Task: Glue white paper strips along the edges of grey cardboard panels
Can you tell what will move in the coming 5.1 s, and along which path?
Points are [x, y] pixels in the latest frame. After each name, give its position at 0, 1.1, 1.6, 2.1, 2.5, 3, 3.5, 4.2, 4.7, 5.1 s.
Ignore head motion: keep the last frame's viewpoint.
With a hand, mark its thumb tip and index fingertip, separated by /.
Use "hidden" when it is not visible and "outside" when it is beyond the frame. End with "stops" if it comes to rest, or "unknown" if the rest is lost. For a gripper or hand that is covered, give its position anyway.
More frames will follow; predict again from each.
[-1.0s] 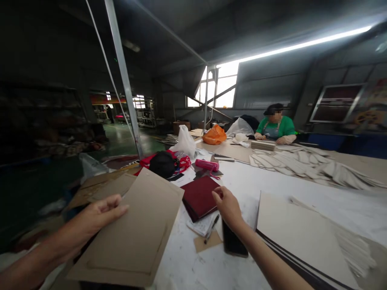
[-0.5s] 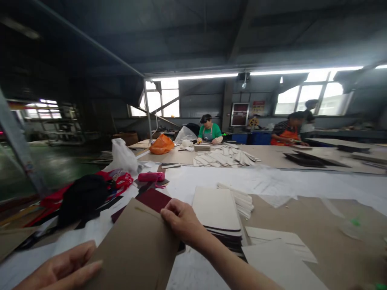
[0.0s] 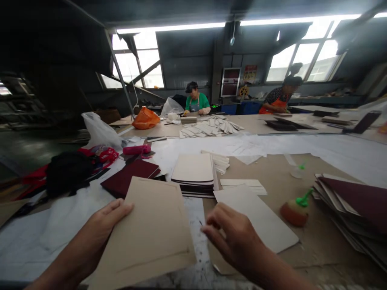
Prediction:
grey-brown cardboard sheet: [151, 230] hidden hidden [292, 230] [280, 244] [286, 248] [263, 247] [255, 242] stops
white panel with dark backing: [257, 217] [257, 217] [257, 224] [245, 249] [248, 240] [243, 236] [259, 241] [253, 239] stops
left hand: [141, 205]/[136, 209] [227, 196]/[225, 209] [232, 222]/[234, 226] [233, 269]/[239, 286] [211, 240]/[212, 240] [216, 260]/[216, 253] [222, 248]/[221, 249] [224, 245]/[218, 255] [224, 246]/[218, 255] [221, 244]/[217, 253]

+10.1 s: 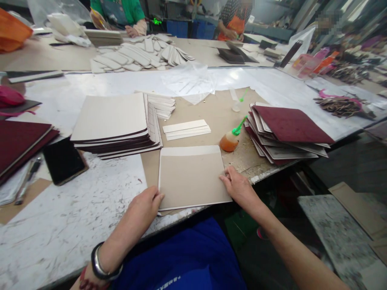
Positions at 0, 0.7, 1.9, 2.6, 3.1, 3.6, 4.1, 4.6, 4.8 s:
left hand: [160, 196]/[158, 203] [160, 196]/[158, 203] [161, 205]/[157, 206] [160, 205]/[166, 187] [162, 203]/[167, 189] [159, 203]/[167, 188] [161, 204]/[167, 188] [155, 188]/[156, 178] [159, 184]/[161, 178]
right hand: [223, 178]/[224, 177] [223, 177]/[223, 177] [223, 177]/[224, 177] [222, 177]/[225, 177] [222, 178]/[224, 177] [224, 178]/[225, 179] [191, 180]/[191, 162] [228, 183]/[228, 184] [223, 182]/[219, 185]

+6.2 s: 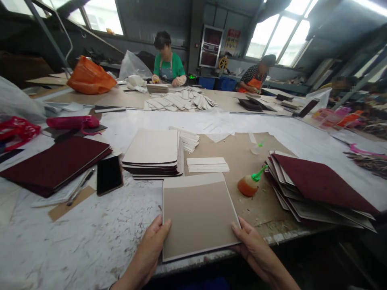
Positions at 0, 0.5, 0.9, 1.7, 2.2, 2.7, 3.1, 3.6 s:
grey-brown cardboard sheet: [198, 219] [199, 216] [188, 216] hidden hidden [203, 214] stops
white panel with dark backing: [198, 214] [198, 211] [185, 212] hidden hidden [198, 210] stops
glue bottle with green nozzle: [248, 185] [248, 185] [248, 185] [269, 220] [266, 209] [266, 208] [266, 209] [266, 211]
left hand: [176, 219]/[177, 211] [178, 217]/[177, 210] [173, 226]/[169, 221] unknown
right hand: [234, 224]/[225, 218] [227, 219]/[223, 217] [255, 196]/[264, 190] [269, 221]/[271, 209] [262, 214]/[268, 201] [263, 213]/[267, 201] [265, 214]/[265, 202] [265, 215]/[264, 203]

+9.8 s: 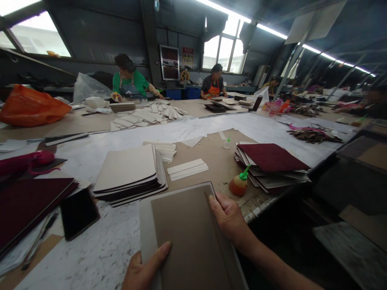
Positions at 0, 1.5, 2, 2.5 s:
grey-brown cardboard sheet: [190, 242] [187, 239] [187, 239] [190, 225]
white panel with dark backing: [185, 242] [182, 240] [182, 241] [187, 224]
left hand: [172, 242]/[170, 243] [170, 230]/[168, 230] [171, 229]/[170, 230] [167, 208]/[161, 202]
right hand: [208, 196]/[207, 206] [217, 229]/[216, 245] [216, 229]/[207, 239] [220, 236]/[210, 236]

